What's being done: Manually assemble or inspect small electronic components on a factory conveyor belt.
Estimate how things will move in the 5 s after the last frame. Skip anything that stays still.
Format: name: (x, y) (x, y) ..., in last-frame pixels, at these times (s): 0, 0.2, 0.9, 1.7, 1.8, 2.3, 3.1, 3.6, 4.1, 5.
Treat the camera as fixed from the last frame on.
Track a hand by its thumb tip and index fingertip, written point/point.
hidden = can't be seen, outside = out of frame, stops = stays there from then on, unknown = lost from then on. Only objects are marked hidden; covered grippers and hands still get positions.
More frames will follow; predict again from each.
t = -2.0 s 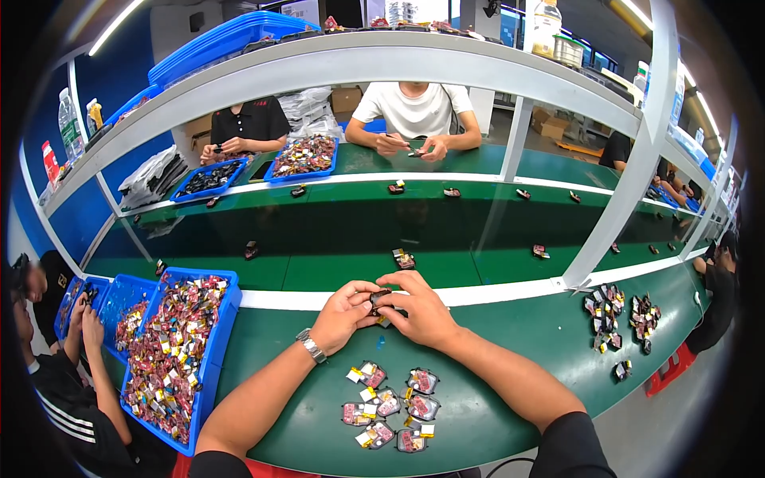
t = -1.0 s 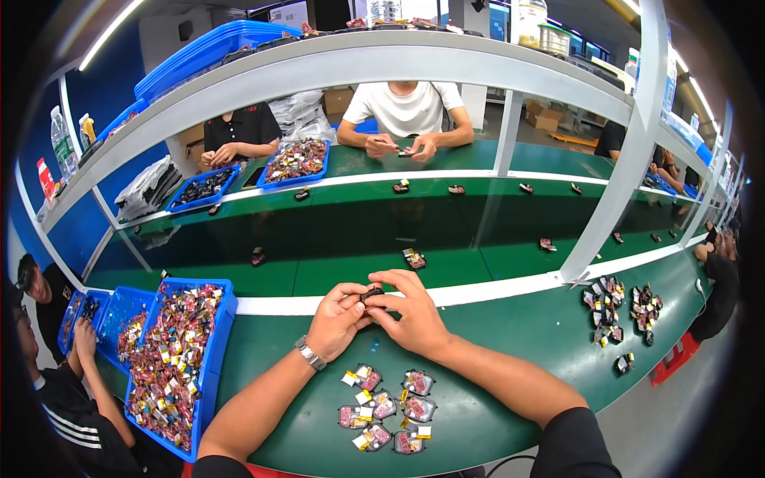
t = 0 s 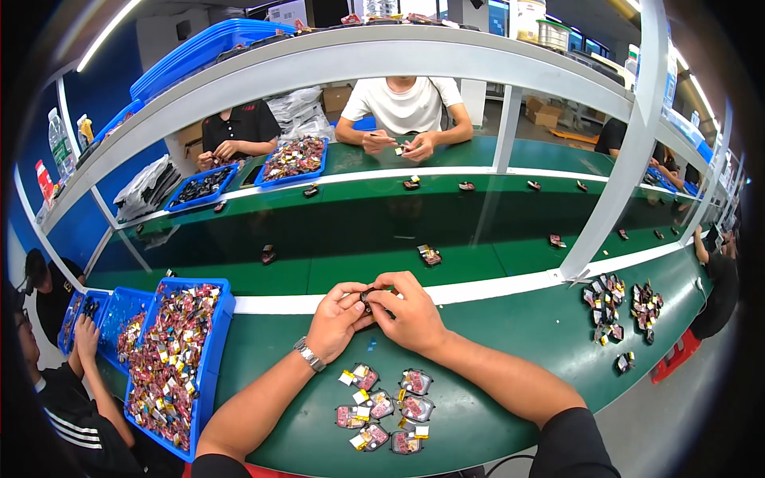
black watch case with circuit board: (367, 299) (359, 300) (355, 310) (419, 276) stops
black watch case with circuit board: (429, 256) (429, 256) (429, 256) (459, 254) (458, 252) (362, 314) (366, 304) (368, 306) (367, 301) (367, 297)
left hand: (361, 303)/(364, 288) (361, 303)/(364, 288) (360, 302)/(362, 288) (362, 299)/(367, 280) (361, 300)/(367, 283) (356, 294)/(376, 302) (367, 309)/(372, 288) (368, 310)/(373, 290) (365, 304)/(370, 287) (358, 301)/(366, 285)
right hand: (376, 307)/(373, 298) (376, 308)/(372, 299) (369, 312)/(366, 293) (456, 260)/(471, 242) (455, 259)/(469, 239) (386, 318)/(369, 279) (383, 310)/(378, 302) (381, 314)/(379, 309) (377, 309)/(374, 302) (374, 307)/(367, 298)

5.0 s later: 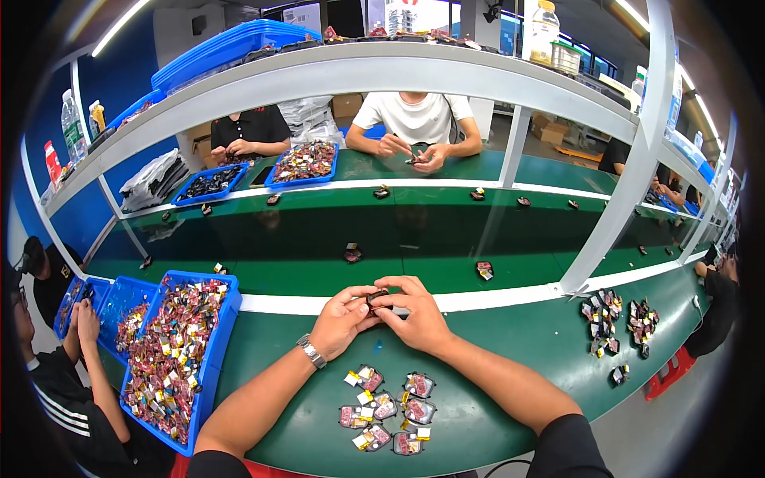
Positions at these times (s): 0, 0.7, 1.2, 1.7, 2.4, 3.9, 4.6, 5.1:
black watch case with circuit board: (377, 300) (376, 298) (375, 300) (374, 301) (373, 304) (471, 266) stops
black watch case with circuit board: (353, 253) (353, 253) (353, 253) (353, 253) (353, 253) (418, 249) (371, 319) (372, 321)
metal tweezers: (398, 311) (398, 311) (398, 310) hidden hidden (407, 250) (397, 308) hidden
left hand: (366, 304)/(373, 290) (366, 304)/(372, 289) (370, 303)/(374, 289) (370, 304)/(374, 290) (372, 304)/(379, 292) (372, 304)/(378, 297) (365, 297)/(383, 293) (362, 324)/(364, 309)
right hand: (381, 311)/(375, 302) (382, 312)/(374, 301) (384, 305)/(382, 298) (382, 310)/(380, 301) (388, 310)/(381, 301) (417, 257)/(434, 233) (389, 323)/(380, 275) (381, 334)/(384, 320)

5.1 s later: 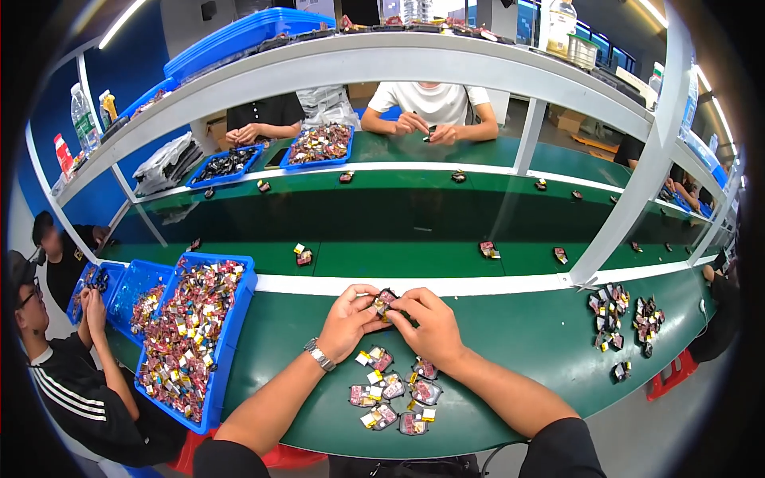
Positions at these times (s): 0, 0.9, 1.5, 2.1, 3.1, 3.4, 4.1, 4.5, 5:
left hand: (375, 306)/(378, 291) (388, 324)/(391, 301) (386, 323)/(389, 299) (385, 320)/(389, 300) (376, 314)/(380, 299) stops

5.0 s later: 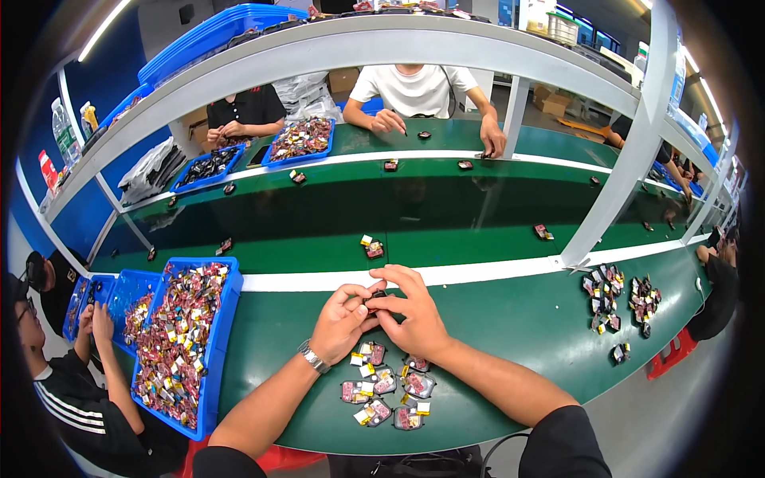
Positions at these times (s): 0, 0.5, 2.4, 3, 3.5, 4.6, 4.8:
black watch case with circuit board: (377, 300) (374, 298) (369, 286) (528, 235) stops
black watch case with circuit board: (372, 247) (372, 247) (372, 247) (420, 244) (359, 328) (364, 313) (365, 313)
left hand: (364, 307)/(366, 295) (360, 308)/(362, 296) (362, 297)/(363, 268) (361, 297)/(366, 282) (364, 297)/(388, 302) (375, 310)/(384, 293) (377, 311)/(385, 294)
right hand: (381, 312)/(373, 305) (377, 313)/(372, 304) (385, 293)/(381, 274) (427, 249)/(443, 230) (392, 330)/(377, 290) (398, 319)/(391, 314) (392, 318)/(389, 311)

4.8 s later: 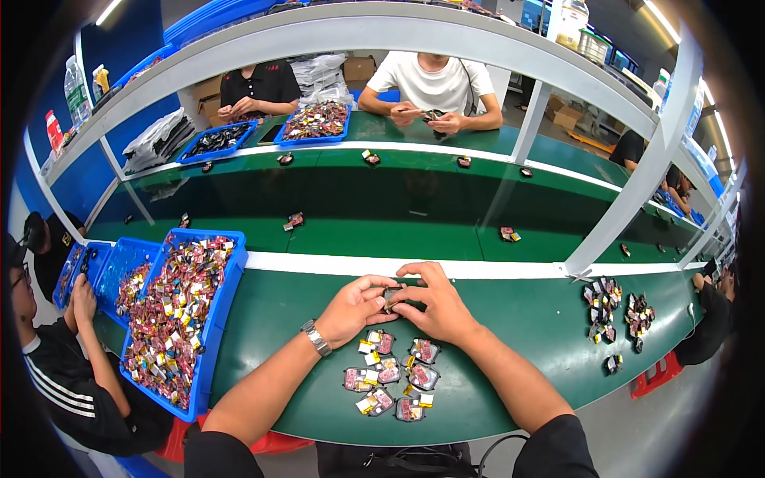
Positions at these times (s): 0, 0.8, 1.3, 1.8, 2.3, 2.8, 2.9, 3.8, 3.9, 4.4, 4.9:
black watch case with circuit board: (391, 298) (396, 299) (396, 297) (395, 290) (400, 291) (395, 291) (396, 293) (389, 288) (388, 288) (454, 234) (485, 236)
black watch case with circuit board: (294, 221) (294, 221) (294, 221) (294, 221) (294, 221) (294, 221) (294, 221) (294, 221) (294, 221) (294, 221) (363, 222)
metal tweezers: hidden (413, 308) (411, 307) (407, 306) (408, 310) hidden hidden hidden hidden hidden (409, 213)
left hand: (385, 300)/(394, 283) (386, 303)/(395, 287) (380, 296)/(391, 285) (380, 296)/(385, 284) (376, 297)/(384, 282) (378, 291)/(385, 278) (379, 292)/(386, 279) (380, 290)/(386, 276) (380, 289)/(386, 274) (368, 279)/(373, 265) (360, 281)/(368, 272)
right hand: (400, 308)/(398, 300) (396, 313)/(396, 305) (393, 308)/(391, 300) (389, 308)/(384, 294) (393, 306)/(389, 296) (395, 297)/(395, 287) (397, 298)/(397, 289) (391, 301)/(390, 284) (388, 305)/(389, 284) (450, 241)/(454, 230) (369, 240)/(389, 210)

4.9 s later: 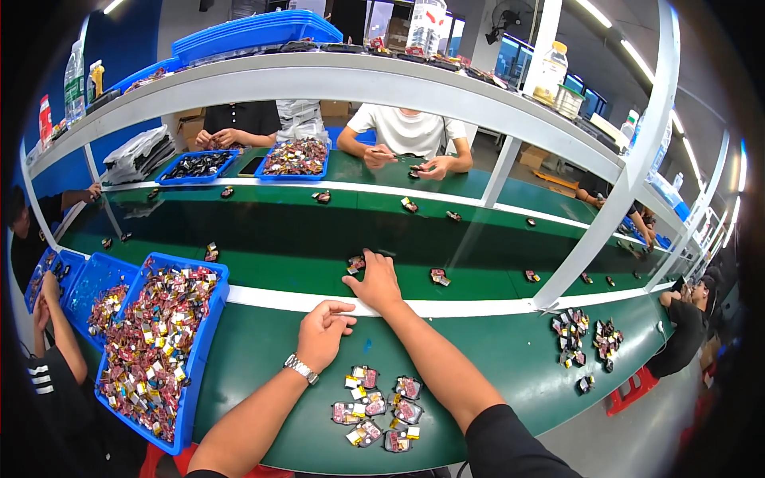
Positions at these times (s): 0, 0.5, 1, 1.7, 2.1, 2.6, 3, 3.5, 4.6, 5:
black watch case with circuit board: (356, 264) (356, 273) (391, 336) (401, 329) (397, 329) (395, 328) (400, 330) (405, 326) stops
metal tweezers: (386, 253) (374, 272) (394, 339) hidden hidden (392, 340) (394, 347) (388, 344) (388, 346) hidden
left hand: (341, 319)/(348, 309) (337, 303)/(342, 300) (360, 326)/(370, 315) (358, 334)/(363, 321) (353, 335)/(358, 322) (371, 342)/(374, 321) (367, 338)/(372, 325) (362, 335)/(369, 320) (359, 334)/(364, 323) (360, 329)/(364, 318)
right hand: (347, 278)/(367, 250) (362, 281)/(370, 252) (386, 349)/(379, 331) (375, 340)/(375, 330) (372, 345)/(371, 338) (381, 337)/(379, 332) (382, 346)/(382, 340) (376, 341)/(377, 334) (373, 343)/(371, 332) (373, 341)/(370, 329)

